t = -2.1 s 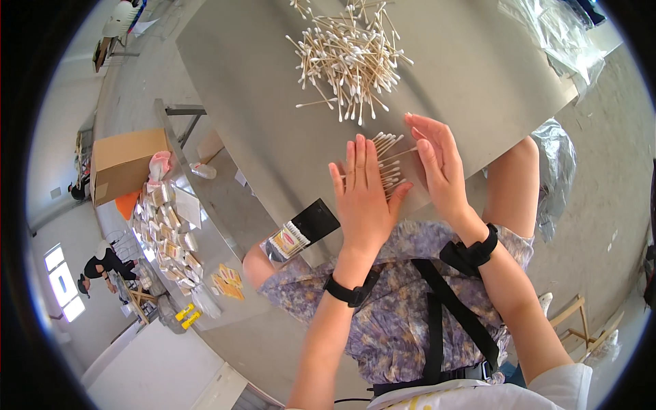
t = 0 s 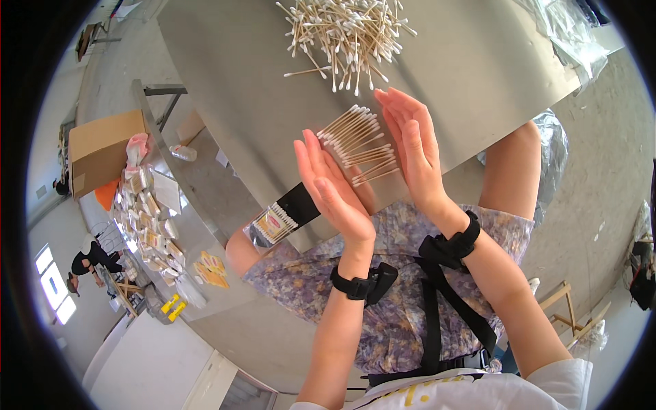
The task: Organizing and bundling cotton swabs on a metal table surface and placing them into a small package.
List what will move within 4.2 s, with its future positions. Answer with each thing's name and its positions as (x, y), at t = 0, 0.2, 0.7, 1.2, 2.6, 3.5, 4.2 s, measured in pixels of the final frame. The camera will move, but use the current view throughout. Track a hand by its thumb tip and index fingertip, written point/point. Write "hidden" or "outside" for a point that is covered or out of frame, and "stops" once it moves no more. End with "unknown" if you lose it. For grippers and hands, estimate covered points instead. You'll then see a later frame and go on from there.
row of aligned cotton swabs: (359, 146) (355, 145) (373, 157) (364, 155) (351, 158) (367, 156) (369, 160)
left hand: (317, 178)/(301, 138) (308, 174)/(294, 134) (362, 166)/(345, 129) (303, 176)/(274, 146) (422, 197)/(394, 171) (397, 179)/(328, 133) (410, 196)/(347, 150)
right hand: (402, 121)/(387, 92) (395, 117)/(377, 92) (399, 123)/(394, 103) (380, 181)/(376, 109) (363, 154)/(359, 147) (567, 186)/(566, 183) (513, 131)/(526, 91)

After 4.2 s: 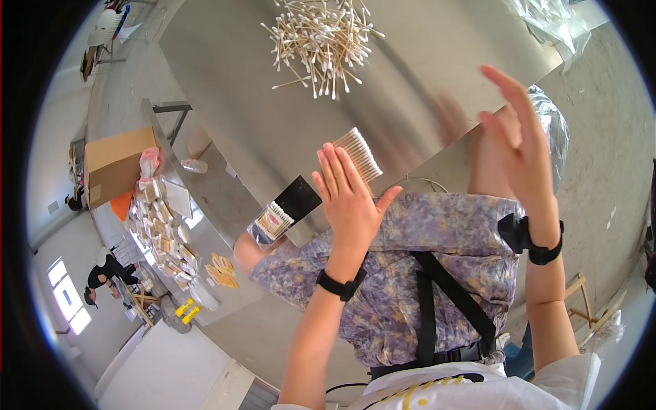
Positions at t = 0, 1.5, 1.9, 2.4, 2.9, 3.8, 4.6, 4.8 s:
row of aligned cotton swabs: (358, 157) (360, 148) (347, 146) (349, 149) (357, 143) (350, 147) (355, 144) (356, 144)
left hand: (401, 188)/(337, 148) (410, 186)/(349, 151) (393, 173)/(316, 136) (377, 186)/(303, 147) (402, 174)/(338, 133) (386, 169)/(328, 133) (392, 166)/(333, 131) (393, 166)/(333, 131)
right hand: (485, 111)/(492, 69) (387, 127)/(388, 116) (558, 155)/(562, 152) (547, 154)/(551, 134) (384, 128)/(374, 118) (379, 134)/(377, 139) (388, 145)/(386, 153) (389, 142)/(385, 150)

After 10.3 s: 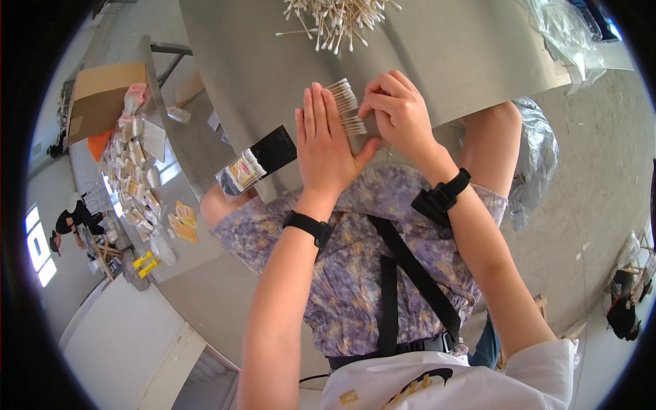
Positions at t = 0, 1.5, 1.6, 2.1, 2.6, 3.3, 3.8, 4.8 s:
row of aligned cotton swabs: (345, 107) (346, 111) (345, 111) (352, 116) (349, 125) (300, 140) (293, 143) (275, 160)
small bunch of a few cotton swabs: hidden hidden hidden (337, 87) (342, 62) stops
right hand: (376, 106)/(368, 113) (376, 100)/(358, 95) (374, 100)/(358, 96) (372, 98)/(360, 96) (358, 68)/(356, 61) (303, 114)/(289, 87) (294, 121)/(283, 95) (267, 130)/(252, 107)

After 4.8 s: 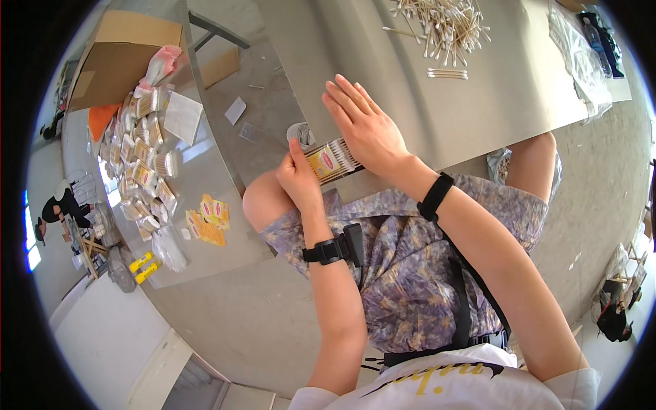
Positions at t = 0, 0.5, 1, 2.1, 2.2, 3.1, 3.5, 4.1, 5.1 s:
row of aligned cotton swabs: (346, 156) (340, 158) (333, 160) hidden hidden hidden hidden hidden hidden
small bunch of a few cotton swabs: (447, 74) (447, 74) (447, 74) (429, 123) (430, 122) hidden hidden hidden hidden
loose handful of cotton swabs: hidden hidden hidden (436, 33) (441, 35) (429, 109) (433, 114) (420, 115) (423, 114)
left hand: (292, 136)/(307, 161) (294, 134)/(303, 150) (283, 140)/(301, 155) (410, 133)/(411, 119) (409, 133)/(410, 120) (415, 137)/(406, 105) (440, 136)/(422, 72) (410, 143)/(397, 95) (403, 126)/(403, 111)
right hand: (341, 123)/(329, 95) (308, 135)/(299, 106) (349, 131)/(336, 110) (419, 58)/(419, 41) (422, 57)/(425, 41) (449, 125)/(450, 121) (442, 115)/(442, 76) (446, 112)/(443, 102) (456, 110)/(453, 102)

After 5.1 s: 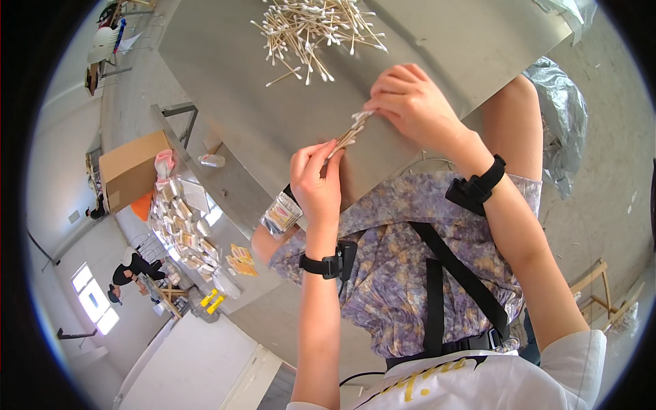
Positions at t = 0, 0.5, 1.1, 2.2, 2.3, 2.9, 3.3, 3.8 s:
loose handful of cotton swabs: (348, 135) (341, 141) (339, 137) (347, 126) (346, 126) (354, 123) (355, 123) (346, 131)
single wooden cotton swab: hidden hidden hidden (378, 167) (382, 162) (403, 161) (587, 160) hidden
left hand: (340, 152)/(332, 141) (339, 162)/(320, 144) (322, 158)/(316, 157) (330, 170)/(320, 170) (331, 167)/(320, 168) (343, 157)/(328, 152) (343, 154)/(334, 150) (344, 157)/(339, 154)
right hand: (381, 114)/(372, 109) (361, 122)/(348, 111) (362, 125)/(342, 109) (403, 148)/(402, 145) (410, 146)/(409, 142) (433, 149)/(428, 144) (572, 147)/(571, 136) (369, 129)/(357, 108)

